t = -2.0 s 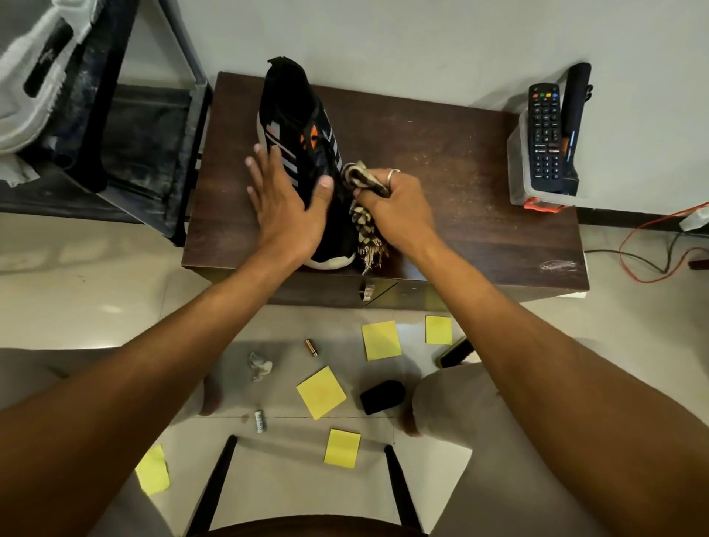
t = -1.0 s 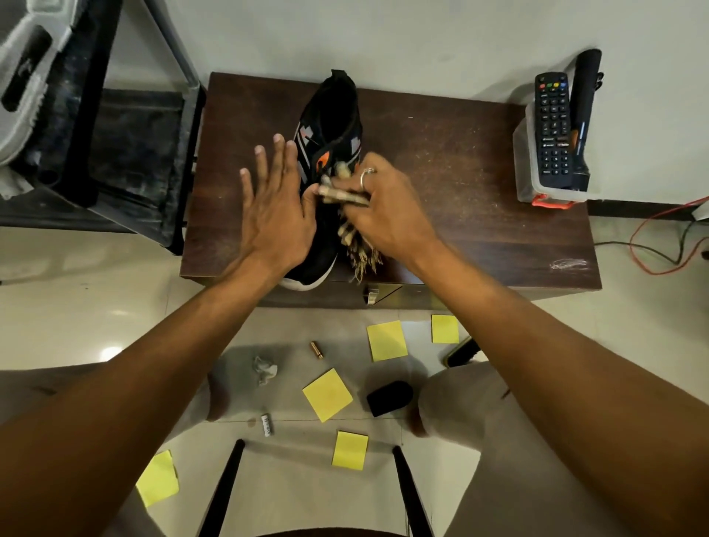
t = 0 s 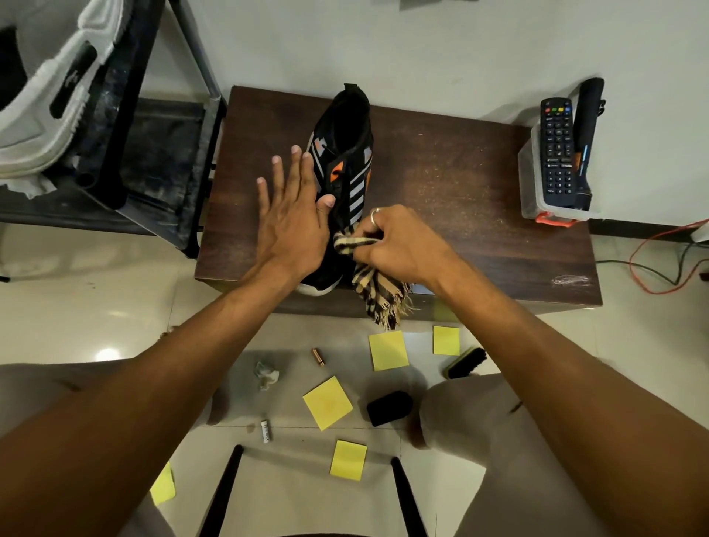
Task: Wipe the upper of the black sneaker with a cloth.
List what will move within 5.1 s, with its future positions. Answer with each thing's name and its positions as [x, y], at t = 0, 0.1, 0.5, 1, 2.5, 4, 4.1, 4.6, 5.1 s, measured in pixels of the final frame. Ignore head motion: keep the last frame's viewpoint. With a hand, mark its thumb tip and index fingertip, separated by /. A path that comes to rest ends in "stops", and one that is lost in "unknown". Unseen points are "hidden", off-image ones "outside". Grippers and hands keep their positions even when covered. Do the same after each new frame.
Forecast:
black sneaker with orange accents: [336, 190] [336, 189] [336, 189] [334, 189] [338, 188] [334, 181] [335, 179] [335, 166] [343, 183]
checkered fringed cloth: [374, 277] [371, 273] [360, 257] [363, 206] [371, 248] [361, 213] [367, 211] [356, 221] [366, 268]
left hand: [324, 192]/[301, 154] [324, 192]/[301, 153] [323, 193]/[302, 155] [325, 193]/[302, 156] [326, 195]/[308, 156] [323, 190]/[303, 154] [324, 187]/[302, 152] [345, 164]/[329, 150] [330, 167]/[314, 151]
right hand: [356, 248]/[347, 251] [354, 250]/[344, 241] [353, 233]/[340, 223] [362, 187]/[358, 167] [366, 223]/[350, 207] [358, 189]/[353, 173] [363, 186]/[361, 173] [352, 193]/[352, 199] [348, 247]/[361, 256]

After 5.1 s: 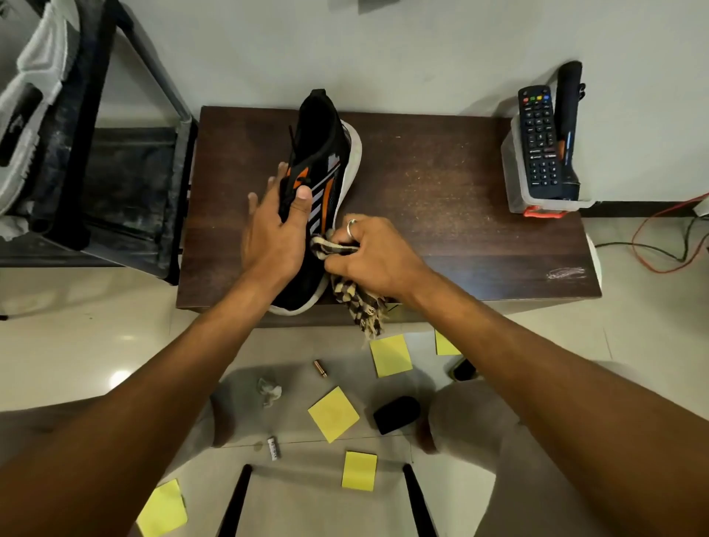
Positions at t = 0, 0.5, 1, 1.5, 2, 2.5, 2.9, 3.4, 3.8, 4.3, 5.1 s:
checkered fringed cloth: [349, 282] [344, 233] [342, 211] [363, 279] [358, 303] [336, 304] [335, 305] [337, 308] [354, 236] [367, 242] [362, 196]
left hand: [301, 183]/[286, 166] [311, 186]/[285, 161] [312, 186]/[286, 163] [309, 185]/[282, 161] [314, 183]/[282, 162] [320, 190]/[276, 160] [323, 189]/[276, 159] [322, 193]/[277, 158] [323, 192]/[278, 158] [322, 190]/[285, 157] [324, 198]/[295, 156]
right hand: [329, 262]/[343, 271] [340, 209]/[337, 218] [343, 188]/[337, 197] [340, 253]/[349, 266] [334, 282]/[328, 285] [323, 291]/[317, 269] [324, 285]/[315, 264] [322, 293]/[318, 281] [350, 213]/[344, 199] [352, 213]/[353, 219] [358, 170]/[349, 152]

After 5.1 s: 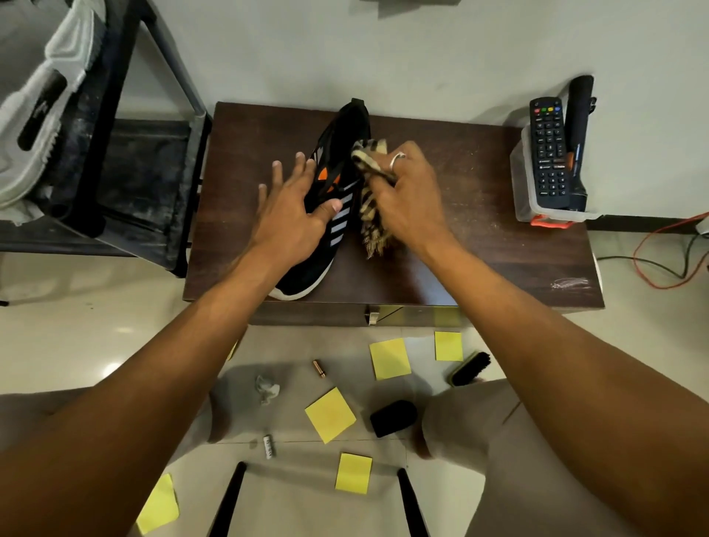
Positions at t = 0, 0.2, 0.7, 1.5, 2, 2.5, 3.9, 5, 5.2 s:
black sneaker with orange accents: [330, 195] [328, 194] [330, 195] [323, 189] [308, 198] [301, 189] [278, 204] [303, 209] [305, 207]
checkered fringed cloth: [372, 197] [361, 215] [365, 197] [347, 212] [367, 246] [378, 205] [372, 255] [340, 227] [334, 245]
left hand: [335, 198]/[308, 155] [334, 198]/[309, 154] [351, 203]/[317, 158] [330, 186]/[307, 156] [313, 194]/[310, 161] [353, 215]/[334, 140] [339, 185]/[337, 156] [327, 210]/[326, 160] [323, 206]/[326, 161]
right hand: [370, 172]/[361, 153] [353, 190]/[340, 172] [363, 182]/[359, 169] [351, 193]/[345, 181] [360, 210]/[362, 223] [390, 181]/[382, 189] [359, 219]/[362, 222] [353, 206]/[351, 183] [343, 218]/[332, 221]

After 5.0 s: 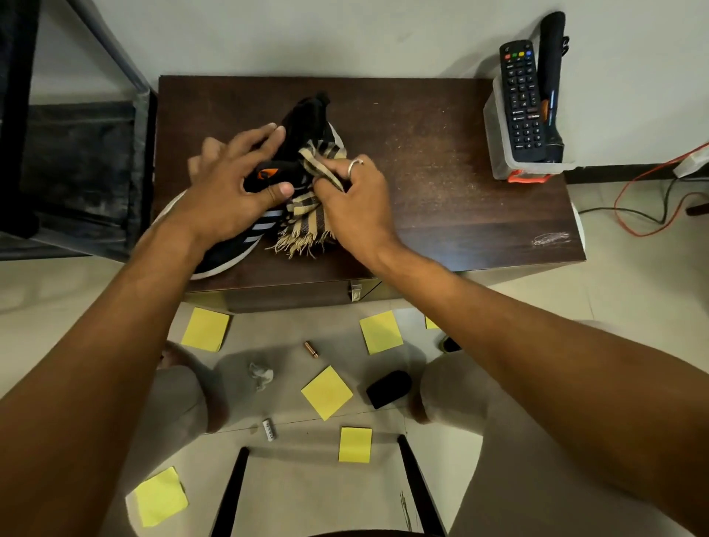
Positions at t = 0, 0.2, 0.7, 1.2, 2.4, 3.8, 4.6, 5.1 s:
black sneaker with orange accents: [266, 186] [267, 184] [253, 181] [226, 183] [223, 169] [248, 140] [251, 140] [268, 141]
checkered fringed cloth: [308, 202] [303, 221] [346, 209] [341, 196] [350, 218] [337, 186] [343, 181] [369, 217]
left hand: [291, 185]/[284, 130] [286, 181]/[285, 131] [276, 183]/[285, 125] [312, 181]/[283, 115] [294, 183]/[291, 121] [274, 197]/[295, 148] [273, 192]/[296, 154] [271, 195]/[312, 163]
right hand: [318, 177]/[315, 153] [309, 192]/[297, 196] [346, 172]/[351, 181] [347, 163]/[353, 173] [346, 182]/[355, 196] [337, 157]/[334, 168] [342, 151]/[344, 159] [360, 196]/[367, 191]

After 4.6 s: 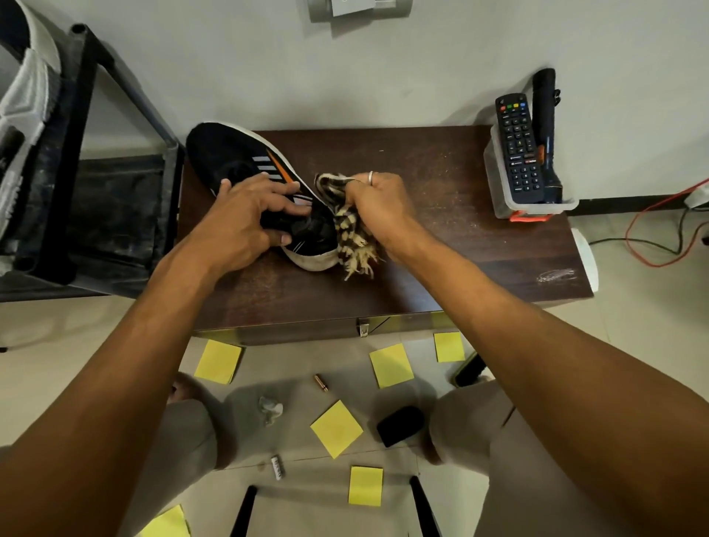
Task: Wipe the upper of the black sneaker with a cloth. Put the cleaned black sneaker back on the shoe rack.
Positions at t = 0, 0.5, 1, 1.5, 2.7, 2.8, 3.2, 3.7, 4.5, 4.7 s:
black sneaker with orange accents: [266, 190] [281, 191] [283, 189] [299, 196] hidden hidden hidden outside outside outside
checkered fringed cloth: [350, 226] [374, 260] [359, 258] [369, 275] hidden hidden outside outside outside outside
left hand: [285, 236]/[306, 201] [283, 238]/[321, 209] [344, 243]/[258, 206] [297, 229]/[278, 229] unknown
right hand: [349, 199]/[351, 207] [366, 239]/[372, 236] [360, 233]/[346, 234] [374, 249]/[359, 241] unknown

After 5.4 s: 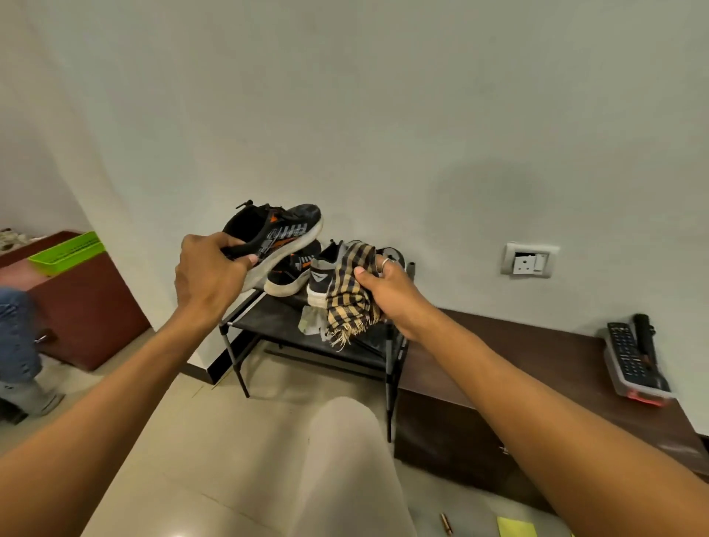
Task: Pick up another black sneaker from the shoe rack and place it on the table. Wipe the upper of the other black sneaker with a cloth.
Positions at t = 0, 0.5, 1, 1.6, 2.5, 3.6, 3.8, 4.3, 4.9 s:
checkered fringed cloth: [352, 292] [469, 306] [519, 360] [512, 370] [518, 381] [524, 384] [517, 392] [527, 375] [523, 369]
black patterned sneaker: [269, 238] [448, 277] [515, 332] [507, 344] [508, 356] stops
left hand: [257, 253]/[245, 244] [424, 288]/[419, 278] [497, 352]/[491, 345] [504, 336]/[473, 331] [502, 344]/[490, 345] [499, 345]/[485, 335] [498, 346]/[485, 335] [504, 348]/[487, 336] [501, 355]/[484, 334]
right hand: [353, 268]/[356, 261] [473, 281]/[468, 279] [521, 343]/[516, 341] [514, 359]/[509, 349] [519, 366]/[514, 356] [518, 364]/[513, 361] [512, 373]/[507, 374] [531, 361]/[528, 353] [527, 357]/[518, 354]

